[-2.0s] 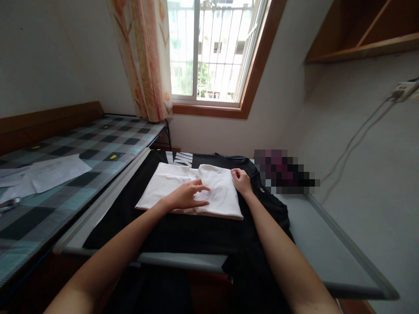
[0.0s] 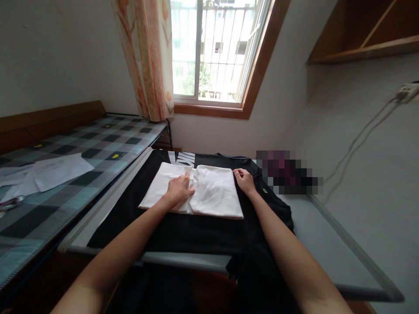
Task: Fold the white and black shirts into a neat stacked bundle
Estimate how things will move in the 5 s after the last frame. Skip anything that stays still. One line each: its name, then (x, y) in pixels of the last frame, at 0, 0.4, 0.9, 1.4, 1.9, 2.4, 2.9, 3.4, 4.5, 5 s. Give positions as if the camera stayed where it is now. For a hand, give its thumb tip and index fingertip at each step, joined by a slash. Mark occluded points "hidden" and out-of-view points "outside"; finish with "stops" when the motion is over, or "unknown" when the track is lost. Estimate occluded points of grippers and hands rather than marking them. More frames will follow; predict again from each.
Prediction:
white shirt: (195, 190) (194, 190) (195, 190) (195, 189) (196, 188) (196, 189) (196, 188) (212, 187) (240, 186) (215, 189)
left hand: (191, 188)/(188, 180) (191, 187)/(190, 188) (202, 185)/(198, 187) (205, 186)/(199, 185) (206, 186)/(197, 184) (212, 201)/(211, 181) (211, 195)/(208, 178) (199, 178)/(198, 170) (205, 194)/(207, 184) (193, 166)/(200, 173)
right hand: (235, 171)/(232, 173) (232, 173)/(231, 173) (227, 178)/(231, 172) (226, 181)/(233, 172) (229, 181)/(230, 178) (227, 183)/(229, 183) (229, 176)/(227, 179) (237, 174)/(237, 171) (264, 176)/(264, 170) (221, 167)/(217, 159)

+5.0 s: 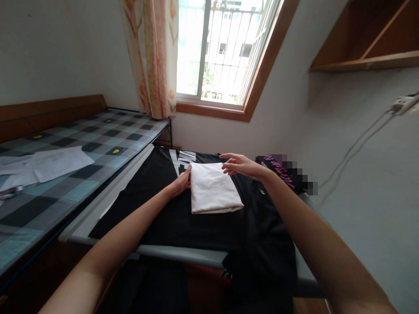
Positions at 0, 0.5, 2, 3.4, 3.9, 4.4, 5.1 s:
left hand: (194, 164)/(201, 172) (201, 182)/(191, 165) (201, 179)/(195, 168) (205, 183)/(206, 173) (205, 184)/(205, 173) (202, 180)/(200, 172) (200, 179)/(196, 171)
right hand: (222, 167)/(218, 159) (225, 178)/(225, 173) (227, 213)/(223, 209) (214, 186)/(214, 176) (218, 186)/(219, 176) (232, 179)/(232, 180) (230, 183)/(232, 189)

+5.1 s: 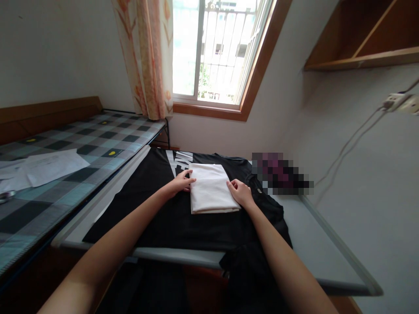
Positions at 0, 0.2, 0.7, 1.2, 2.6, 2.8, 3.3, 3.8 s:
white shirt: (211, 188) (212, 187) (211, 184) (216, 152) (210, 171) stops
left hand: (197, 179)/(193, 171) (198, 180)/(196, 171) (201, 177)/(200, 165) (208, 159)/(225, 156) (188, 172)/(188, 171) (187, 174)/(187, 171) (188, 174)/(189, 172) (202, 185)/(208, 181)
right hand: (227, 182)/(230, 188) (228, 182)/(229, 188) (232, 179)/(231, 182) (240, 173)/(238, 174) (225, 191)/(226, 187) (227, 184)/(228, 188) (230, 193)/(226, 186) (223, 191)/(216, 183)

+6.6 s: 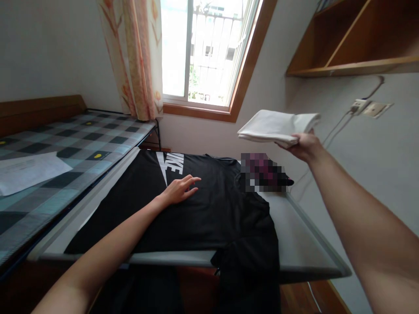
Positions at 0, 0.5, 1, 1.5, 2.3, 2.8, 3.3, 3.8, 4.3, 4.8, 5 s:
left hand: (197, 190)/(201, 180) (197, 192)/(201, 186) (197, 192)/(200, 189) (196, 191)/(199, 190) unknown

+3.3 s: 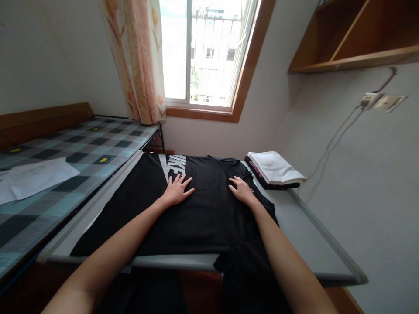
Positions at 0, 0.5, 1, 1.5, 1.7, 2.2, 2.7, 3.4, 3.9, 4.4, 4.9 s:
black Nike T-shirt: (195, 203) (195, 203) (195, 203) (195, 203) (195, 203) (195, 203) (196, 203) (197, 189) stops
right hand: (229, 186)/(229, 180) (229, 186)/(229, 180) (229, 186)/(228, 180) (229, 186)/(228, 180) (229, 186)/(228, 180) (229, 186)/(228, 180) (227, 186)/(229, 180) (219, 180)/(226, 172) (223, 184)/(226, 176) unknown

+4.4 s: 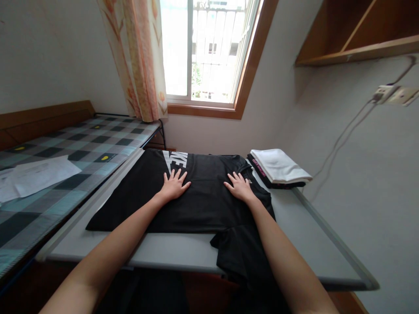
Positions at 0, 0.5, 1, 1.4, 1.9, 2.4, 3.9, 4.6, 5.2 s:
black Nike T-shirt: (197, 188) (197, 188) (197, 188) (197, 188) (197, 184) (197, 183) (197, 181) stops

